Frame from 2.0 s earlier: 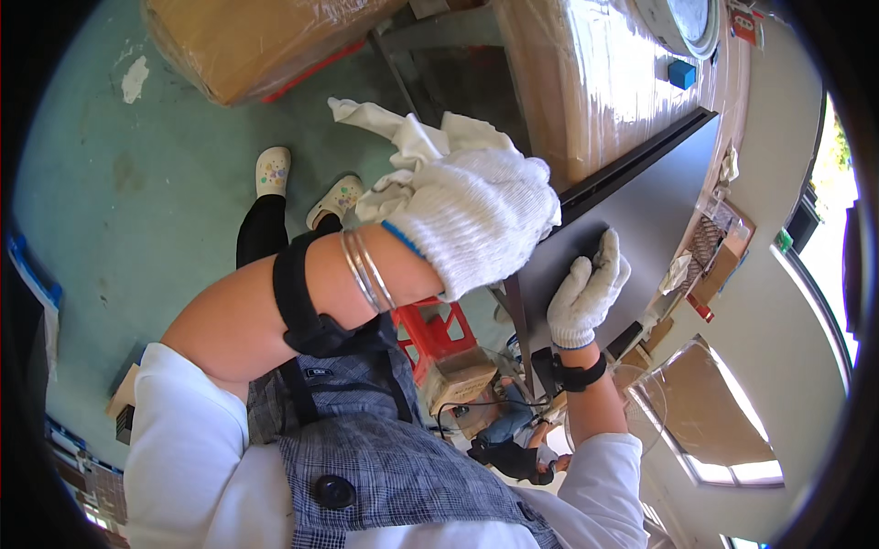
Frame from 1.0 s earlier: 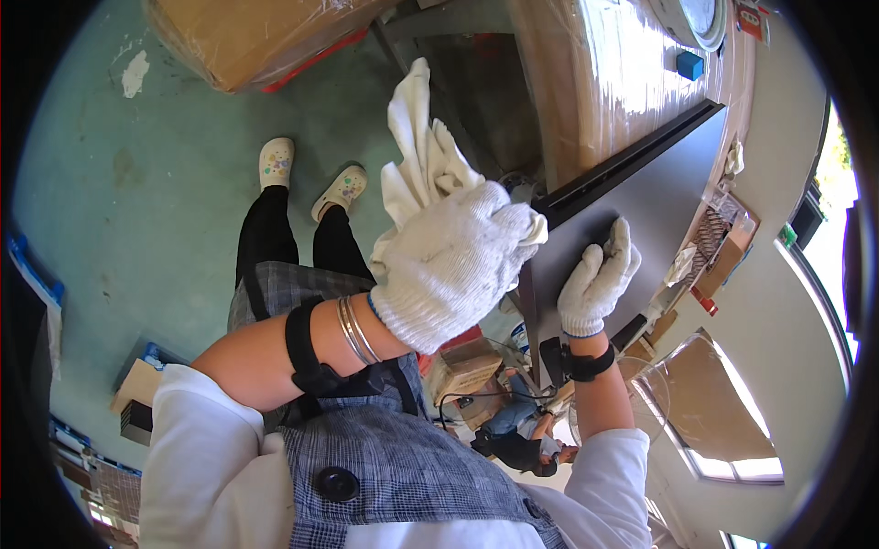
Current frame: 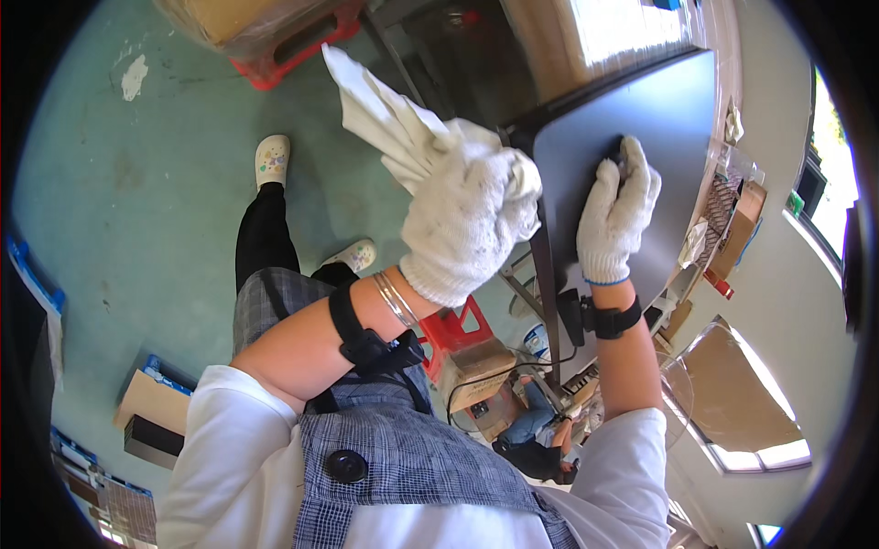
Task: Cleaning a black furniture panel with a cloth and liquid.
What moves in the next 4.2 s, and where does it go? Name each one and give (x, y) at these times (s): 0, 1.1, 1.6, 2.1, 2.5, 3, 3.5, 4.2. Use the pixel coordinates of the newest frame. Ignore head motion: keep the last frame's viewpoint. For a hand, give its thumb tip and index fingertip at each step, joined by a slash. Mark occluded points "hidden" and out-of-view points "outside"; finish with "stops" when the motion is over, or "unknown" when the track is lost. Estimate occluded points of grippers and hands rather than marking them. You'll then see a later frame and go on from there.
white cleaning cloth: (419, 140) (509, 327) (507, 344) (523, 359) (512, 433) (560, 380) (579, 327) (602, 324)
black furniture panel: (635, 172) (635, 172) (635, 172) (635, 172) (635, 172) (635, 172) (627, 225) (642, 213)
left hand: (523, 201)/(515, 171) (539, 302)/(530, 297) (549, 330)/(537, 320) (536, 362)/(530, 357) (542, 442)/(536, 431) (611, 282)/(621, 236) (599, 40)/outside (653, 29)/outside
right hand: (608, 165)/(628, 140) (508, 426)/(506, 419) (430, 424)/(429, 419) (406, 438)/(403, 433) (516, 436)/(529, 428) (584, 388)/(586, 376) (606, 331)/(603, 324) (621, 324)/(622, 313)

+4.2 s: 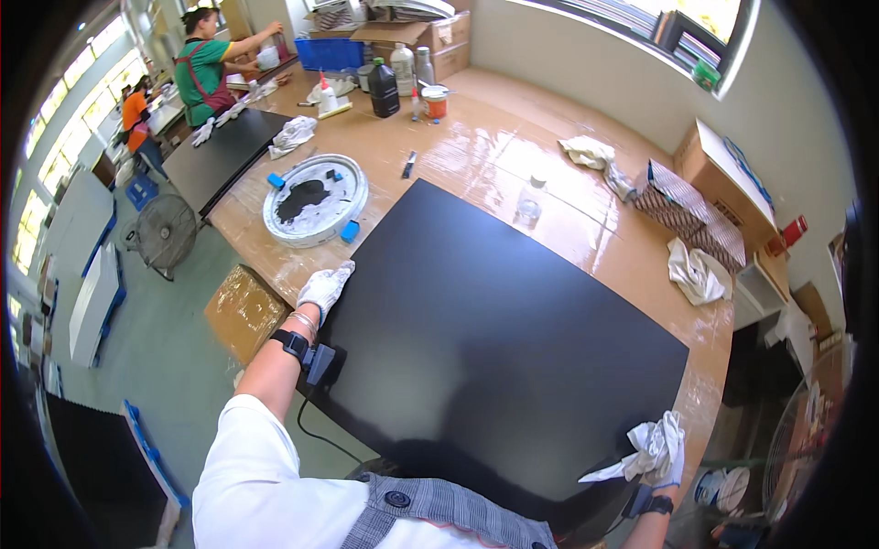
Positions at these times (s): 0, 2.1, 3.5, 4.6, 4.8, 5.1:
white cleaning cloth: (650, 450) hidden outside outside outside (559, 544)
black furniture panel: (494, 343) (433, 397) (447, 453) (455, 450) (440, 450) (441, 436)
left hand: (352, 261)/(341, 277) (126, 302)/(157, 274) (303, 374)/(300, 349) (280, 438)/(278, 423) (260, 423)/(266, 416) (243, 414)/(248, 405)
right hand: (674, 431)/(669, 420) (736, 497)/(752, 494) outside outside outside (586, 533)/(595, 521)

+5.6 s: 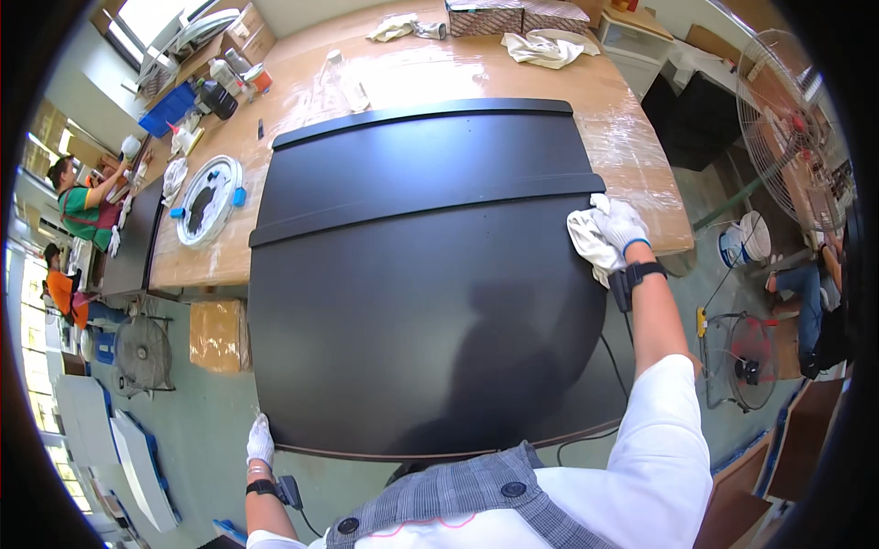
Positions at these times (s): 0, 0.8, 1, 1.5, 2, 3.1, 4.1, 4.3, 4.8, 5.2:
white cleaning cloth: (592, 240) (558, 235) (584, 292) (609, 394) (609, 378) (614, 341) (371, 346) (321, 343) (293, 339) (287, 324)
black furniture panel: (429, 316) (431, 300) (452, 295) (451, 300) (434, 302) (400, 267) (364, 268) stops
left hand: (266, 429)/(265, 418) (247, 410)/(256, 415) (242, 364)/(244, 365) (242, 324)/(237, 317) (249, 388)/(246, 381) (251, 372)/(251, 361) (266, 406)/(255, 395) (269, 444)/(259, 434) (317, 510)/(315, 507) (335, 513)/(334, 510)
right hand: (595, 212)/(595, 203) (561, 209)/(576, 201) (588, 265)/(597, 252) (619, 364)/(615, 359) (626, 357)/(624, 347) (650, 319)/(630, 313) (325, 374)/(314, 350) (291, 377)/(276, 356) (281, 373)/(268, 359) (279, 359)/(273, 348)

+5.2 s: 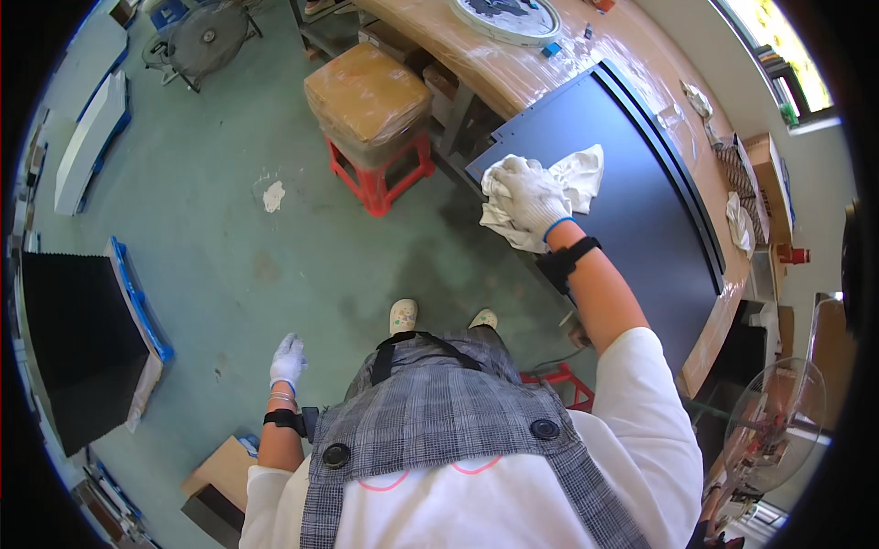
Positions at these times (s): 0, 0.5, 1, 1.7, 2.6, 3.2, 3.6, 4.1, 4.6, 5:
white cleaning cloth: (549, 192) (524, 174) (525, 170) (518, 170) (524, 179) (593, 258) (642, 417) (633, 401) (588, 335) (413, 185)
black furniture panel: (618, 220) (618, 220) (618, 220) (618, 220) (618, 220) (618, 220) (618, 220) (628, 266) (604, 238) (606, 223)
left hand: (299, 340)/(294, 333) (303, 352)/(299, 346) (307, 359)/(303, 353) (309, 365)/(305, 360) (312, 367)/(307, 361) (304, 293)/(301, 286) (384, 174)/(378, 160) (444, 132)/(430, 114) (478, 153)/(468, 154) (474, 157)/(474, 159)
right hand: (501, 198)/(499, 183) (478, 193)/(473, 177) (481, 197)/(478, 179) (479, 189)/(474, 176) (482, 204)/(479, 184) (553, 284)/(562, 262) (636, 417)/(642, 410) (648, 414)/(649, 400) (609, 357)/(607, 337) (464, 179)/(452, 180)

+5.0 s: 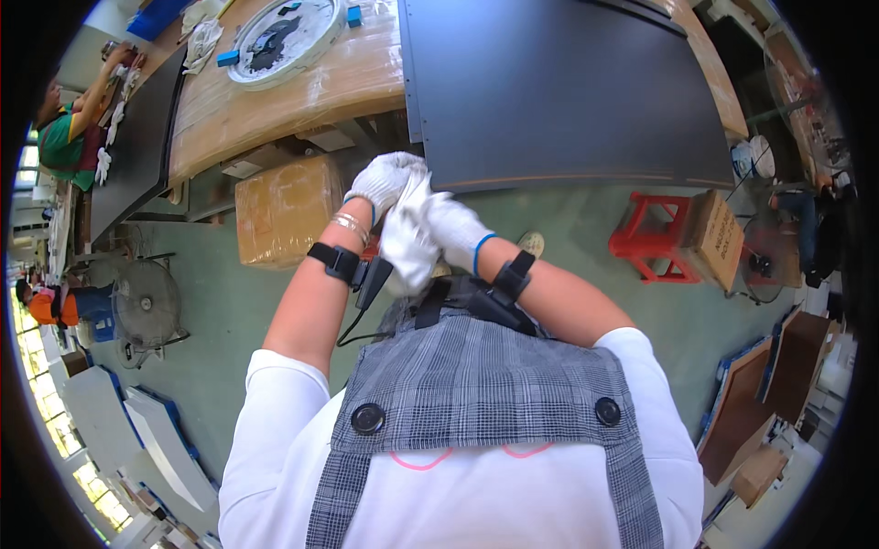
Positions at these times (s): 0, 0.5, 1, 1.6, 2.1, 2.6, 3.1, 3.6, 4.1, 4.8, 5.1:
white cleaning cloth: (411, 236) (606, 156) (585, 80) (653, 77) (656, 85) (629, 72) stops
small metal scraper blade: hidden hidden hidden outside outside outside outside outside outside (669, 47) (659, 79)
left hand: (426, 166)/(426, 165) (407, 143)/(395, 128) (456, 81)/(436, 52) (417, 57)/(393, 47) (420, 45)/(392, 36) (435, 46)/(414, 28) (430, 46)/(411, 30) (426, 50)/(410, 31) (409, 47)/(397, 31) (630, 61)/(626, 53) (618, 90)/(614, 88)
right hand: (439, 191)/(430, 198) (646, 122)/(624, 116) (569, 93)/(568, 66) (635, 72)/(646, 54) (641, 83)/(651, 62) (620, 54)/(626, 55) outside outside outside (630, 70)/(621, 71) (651, 108)/(651, 96)

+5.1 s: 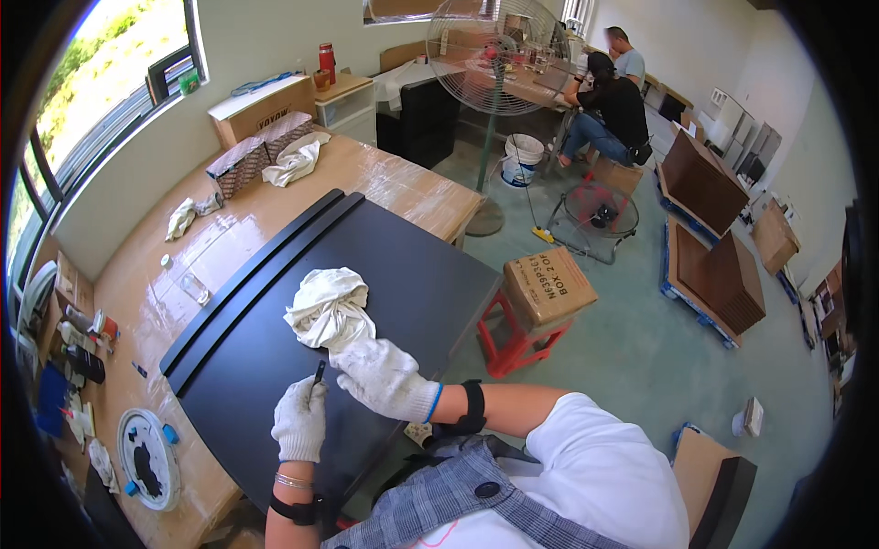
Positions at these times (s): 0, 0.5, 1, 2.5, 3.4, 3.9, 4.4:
small metal scraper blade: (319, 372) (317, 364) (328, 245) (296, 242) stops
left hand: (319, 388)/(318, 382) (327, 385)/(319, 376) (301, 335)/(276, 326) (278, 390)/(255, 393) stops
right hand: (344, 383)/(338, 367) (339, 375)/(334, 371) (345, 256)/(338, 255) (311, 247)/(301, 244) stops

